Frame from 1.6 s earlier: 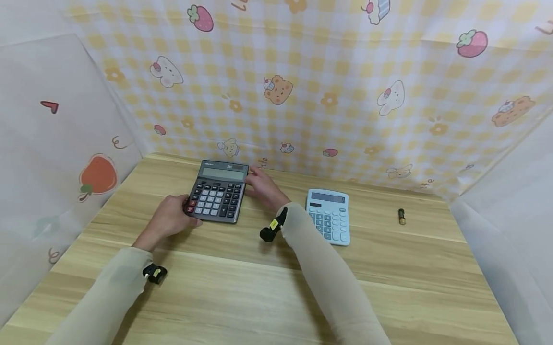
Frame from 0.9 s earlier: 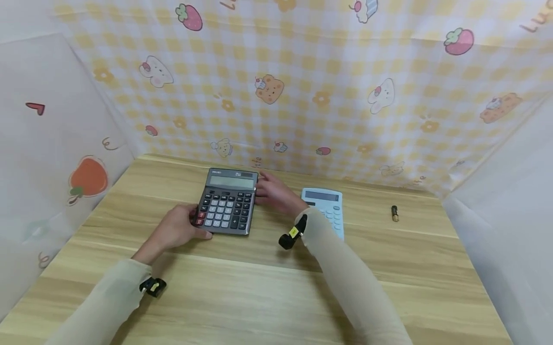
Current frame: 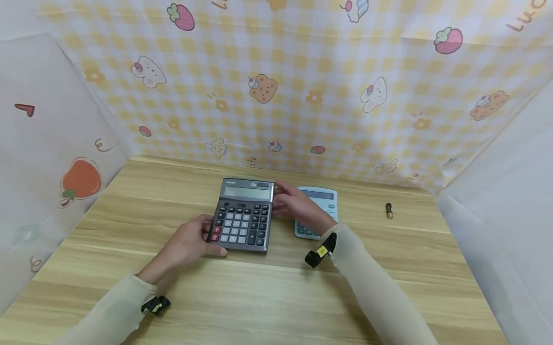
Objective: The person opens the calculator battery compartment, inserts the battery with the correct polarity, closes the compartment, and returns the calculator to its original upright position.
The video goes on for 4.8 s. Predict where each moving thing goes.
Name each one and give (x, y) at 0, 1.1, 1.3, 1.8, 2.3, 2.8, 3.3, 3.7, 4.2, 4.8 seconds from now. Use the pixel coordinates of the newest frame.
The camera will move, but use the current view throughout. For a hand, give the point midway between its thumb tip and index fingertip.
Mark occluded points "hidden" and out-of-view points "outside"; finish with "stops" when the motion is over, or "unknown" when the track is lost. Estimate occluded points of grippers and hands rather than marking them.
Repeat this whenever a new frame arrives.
large black calculator: (243, 215) (263, 220) (265, 219) (270, 215) (273, 212) (274, 213) (275, 215) (276, 219) (279, 226) (283, 234)
left hand: (215, 237) (231, 239) (233, 239) (238, 237) (239, 235) (241, 235) (242, 244) (245, 245) (247, 248) (250, 258)
right hand: (271, 188) (297, 197) (299, 196) (306, 193) (311, 187) (316, 188) (318, 194) (319, 198) (324, 209) (331, 215)

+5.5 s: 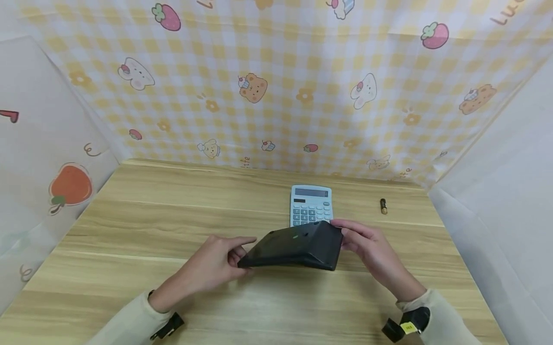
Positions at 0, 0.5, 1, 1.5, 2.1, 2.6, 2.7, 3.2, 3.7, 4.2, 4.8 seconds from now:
large black calculator: (292, 246) (292, 258) (294, 267) (297, 269) (298, 268) (299, 271) (299, 272) (299, 269) (298, 265) stops
black battery cover: (315, 237) (314, 253) (317, 266) (320, 269) (321, 268) (320, 269) (320, 270) (320, 267) (318, 263) stops
left hand: (251, 258) (248, 262) (252, 269) (256, 272) (260, 274) (260, 278) (260, 278) (260, 275) (259, 270) (259, 267) (261, 244)
right hand: (334, 227) (336, 237) (336, 243) (337, 245) (337, 246) (335, 248) (334, 249) (333, 249) (332, 245) (331, 242) (336, 243)

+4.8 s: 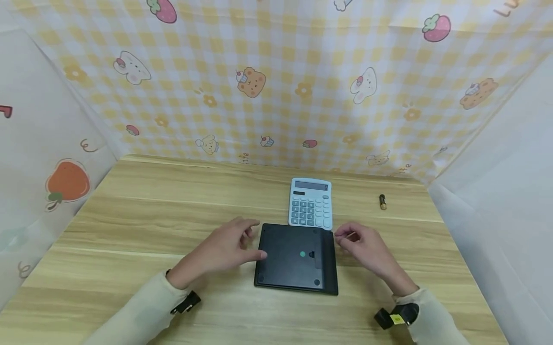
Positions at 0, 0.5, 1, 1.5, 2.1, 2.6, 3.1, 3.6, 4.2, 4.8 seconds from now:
left hand: (260, 240) (278, 248) (283, 253) stops
right hand: (335, 239) (313, 252) (308, 255) stops

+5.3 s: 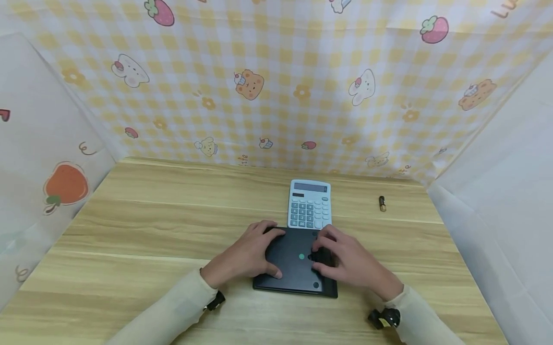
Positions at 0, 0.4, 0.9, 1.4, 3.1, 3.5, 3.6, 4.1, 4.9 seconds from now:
black battery cover: (322, 257) (323, 257) (324, 256) (325, 256) (343, 239) (347, 235) (349, 234) stops
right hand: (310, 261) (312, 259) (316, 258) (318, 259) (339, 241) (344, 236) (346, 235) stops

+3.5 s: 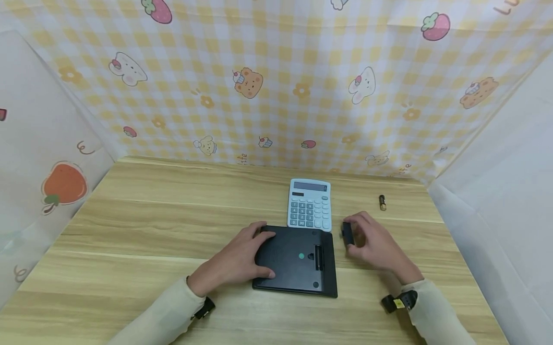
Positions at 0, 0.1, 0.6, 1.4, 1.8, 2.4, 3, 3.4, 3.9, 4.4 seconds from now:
right hand: (344, 235) (346, 234) (349, 231) (348, 231) (348, 231) (348, 231) (349, 230) (360, 219) (382, 205) (382, 203)

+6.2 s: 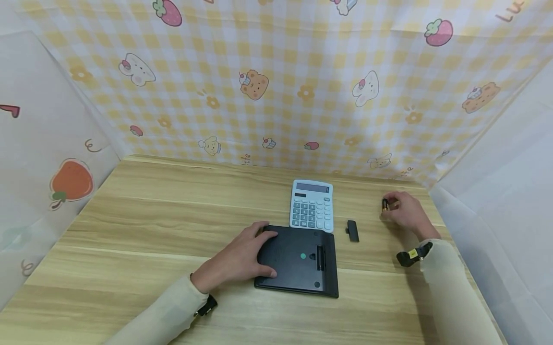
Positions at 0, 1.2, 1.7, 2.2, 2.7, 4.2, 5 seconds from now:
black and gold battery: (385, 205) (378, 216) (369, 221) (359, 225) (354, 229) (345, 233) (339, 240)
right hand: (381, 207) (374, 218) (365, 224) (355, 229) (351, 232) (344, 237) (338, 243)

